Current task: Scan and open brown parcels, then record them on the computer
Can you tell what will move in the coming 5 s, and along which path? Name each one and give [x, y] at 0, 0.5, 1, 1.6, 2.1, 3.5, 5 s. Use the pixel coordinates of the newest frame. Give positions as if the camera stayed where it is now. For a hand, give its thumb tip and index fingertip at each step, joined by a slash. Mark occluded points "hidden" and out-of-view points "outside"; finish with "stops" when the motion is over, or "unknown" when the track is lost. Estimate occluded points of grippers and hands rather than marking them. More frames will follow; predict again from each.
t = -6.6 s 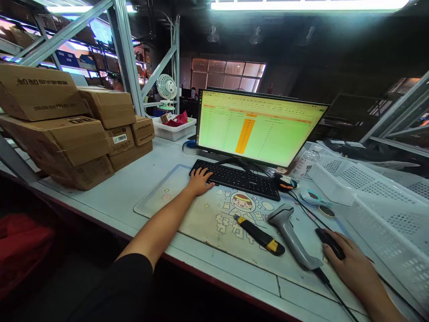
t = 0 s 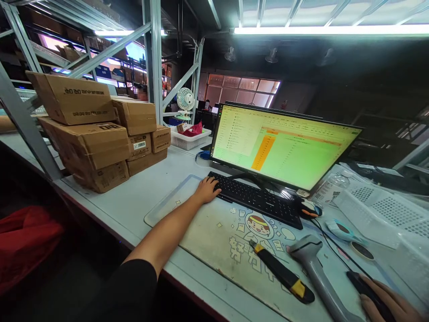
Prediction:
left hand: [220, 189]/[218, 182] [220, 190]/[218, 182] [219, 189]/[218, 182] [219, 189]/[218, 183] [219, 189]/[218, 182] [219, 189]/[217, 182] [270, 209]/[263, 193]

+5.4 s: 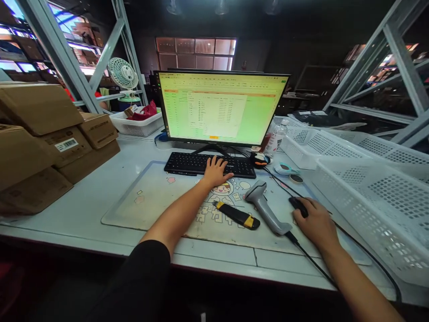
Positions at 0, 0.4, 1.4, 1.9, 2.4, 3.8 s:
left hand: [232, 173]/[227, 162] [242, 175]/[238, 166] [249, 179]/[249, 172] [243, 174]/[240, 167] [246, 176]/[242, 174] [198, 180]/[201, 172]

